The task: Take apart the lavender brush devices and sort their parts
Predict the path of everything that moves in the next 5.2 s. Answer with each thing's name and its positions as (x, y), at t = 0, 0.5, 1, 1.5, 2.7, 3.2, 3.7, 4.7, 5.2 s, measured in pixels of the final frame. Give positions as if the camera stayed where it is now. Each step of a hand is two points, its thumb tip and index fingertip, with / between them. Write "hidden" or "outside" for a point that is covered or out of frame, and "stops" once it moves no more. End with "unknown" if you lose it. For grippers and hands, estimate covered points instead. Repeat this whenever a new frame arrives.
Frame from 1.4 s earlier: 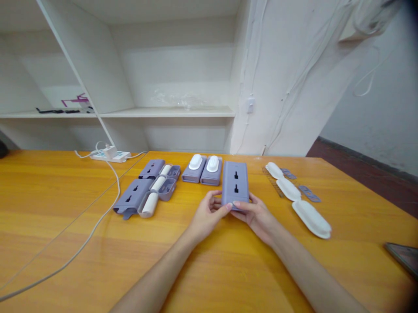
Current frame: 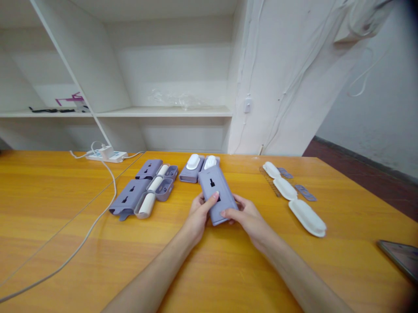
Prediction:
lavender slotted sleeve: (215, 189) (216, 189) (215, 185) (199, 178) (213, 201) (199, 188) hidden hidden (148, 164)
lavender end cap: (223, 215) (225, 213) (220, 222) (229, 232) (254, 196) (253, 197) (253, 197) (252, 198) (244, 202)
lavender perforated plate: hidden hidden hidden hidden (269, 160) (262, 159) (257, 159) (252, 160) (217, 216)
metal coil spring: hidden hidden hidden (219, 209) (262, 176) (256, 174) (255, 175) (253, 176) (225, 208)
left hand: (218, 193)/(220, 192) (220, 191)/(221, 192) (217, 188)/(215, 189) (205, 183)/(203, 180) (215, 197)/(211, 196) (201, 187)/(198, 184) unknown
right hand: (222, 212)/(219, 196) (223, 212)/(220, 199) (215, 219)/(215, 214) (227, 237)/(222, 218) (252, 198)/(255, 187) (252, 197)/(254, 188) (251, 198)/(253, 188) (251, 196)/(253, 188) (244, 206)/(243, 191)

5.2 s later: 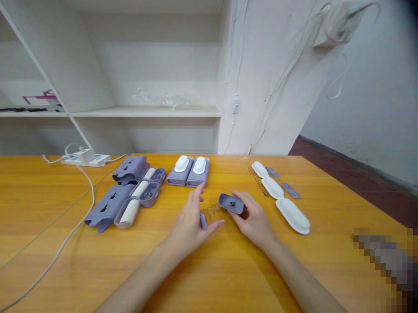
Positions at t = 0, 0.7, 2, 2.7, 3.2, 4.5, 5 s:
lavender end cap: (232, 204) (237, 207) (222, 223) (237, 203) (218, 211) (140, 215) (141, 213)
lavender perforated plate: (203, 221) (191, 201) (172, 219) (154, 215) (204, 187) stops
metal coil spring: (212, 211) (212, 203) (182, 219) (193, 206) (205, 208) stops
left hand: (220, 221)/(208, 188) (203, 203)/(195, 194) (214, 224)/(218, 218) (191, 207)/(196, 205) (200, 229)/(214, 211) (136, 229)/(141, 232) (154, 223)/(156, 212)
right hand: (232, 209)/(230, 193) (239, 198)/(238, 188) (226, 208)/(221, 201) (244, 194)/(246, 190) (223, 215)/(220, 211) (234, 206)/(231, 213) (233, 206)/(233, 215)

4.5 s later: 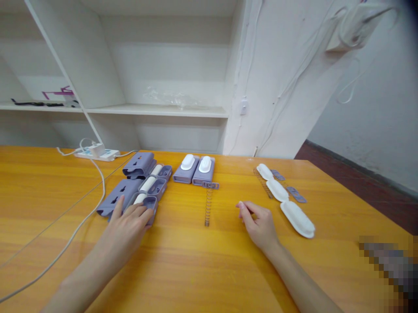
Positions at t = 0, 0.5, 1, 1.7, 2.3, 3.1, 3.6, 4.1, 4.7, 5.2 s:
lavender perforated plate: (211, 185) (211, 185) (219, 197) (232, 217) (230, 221) (238, 207) (226, 209) stops
metal coil spring: (208, 207) (208, 207) (226, 210) (190, 218) (204, 213) (222, 208) (215, 200) (260, 183) (256, 183) (256, 179)
left hand: (144, 221)/(149, 224) (162, 216)/(164, 206) (210, 212)/(211, 212) (225, 222)/(226, 213) (227, 221)/(224, 231) (222, 214)/(217, 202) (218, 203)/(211, 202) (225, 231)/(228, 219) stops
right hand: (239, 205)/(236, 212) (239, 205)/(238, 214) (240, 202)/(239, 193) (230, 205)/(224, 205) (228, 224)/(222, 209) (238, 201)/(240, 190) (221, 218)/(218, 204) (255, 198)/(258, 190) (256, 200)/(259, 196) (261, 188)/(261, 183)

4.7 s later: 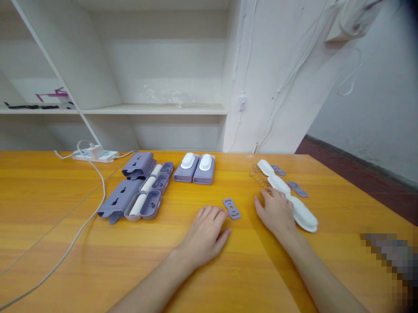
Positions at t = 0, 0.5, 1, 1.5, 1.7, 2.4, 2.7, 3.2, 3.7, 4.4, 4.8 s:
metal coil spring: (257, 179) (257, 176) (258, 179) (258, 179) (258, 179) (258, 179) (252, 174) (252, 173) (250, 175) (256, 172) (255, 173)
metal coil spring: hidden hidden hidden (295, 171) (271, 157) (257, 173) (258, 173) (258, 173) (257, 175) (259, 168) (259, 171)
right hand: (258, 196)/(261, 193) (263, 185)/(262, 179) (291, 185)/(289, 183) (295, 175)/(296, 174) (278, 173)/(277, 167) (254, 184)/(256, 175) (255, 184)/(255, 183) (253, 185)/(254, 180) (258, 186)/(259, 188) (253, 189)/(253, 181) (252, 189)/(251, 185)

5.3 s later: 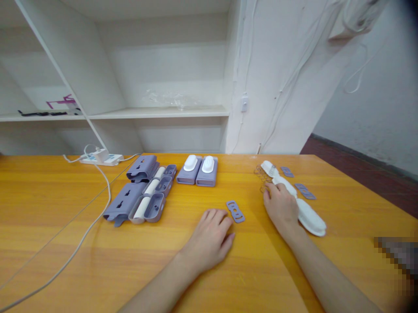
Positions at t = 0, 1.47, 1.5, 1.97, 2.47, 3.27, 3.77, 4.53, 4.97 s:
metal coil spring: (261, 178) (248, 178) stops
metal coil spring: (268, 174) (270, 188) stops
lavender perforated plate: (305, 191) (305, 191) (305, 191) (301, 188) (304, 181) (285, 172) (289, 170) (279, 212) (280, 213)
lavender perforated plate: (287, 172) (287, 172) (287, 172) (287, 172) (287, 172) (282, 169) (285, 167) (277, 209) (279, 211)
right hand: (268, 190)/(266, 186) (254, 194)/(253, 188) (254, 194)/(254, 188) (299, 184)/(305, 183) (300, 180)/(310, 183) (283, 169)/(291, 173) (286, 173)/(291, 168) (279, 210)/(283, 208) (281, 213)/(283, 211)

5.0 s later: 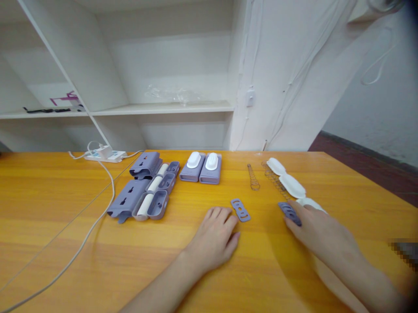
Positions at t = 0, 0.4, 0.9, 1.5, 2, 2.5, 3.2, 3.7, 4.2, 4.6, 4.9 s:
metal coil spring: (278, 186) (278, 186) (278, 186) (278, 186) (278, 186) (278, 186) (274, 179) (265, 172) (265, 172) (267, 176) (267, 176)
white oval brush head: (311, 206) (311, 212) (321, 184) (293, 168) stops
right hand: (290, 213)/(292, 211) (318, 223)/(307, 205) (317, 186)/(324, 180) (296, 174)/(297, 170) (291, 216)/(292, 206) (287, 214)/(287, 205) (282, 196)/(282, 195) (269, 186)/(272, 189) (258, 194)/(257, 187) (273, 183)/(272, 179) (291, 186)/(291, 180)

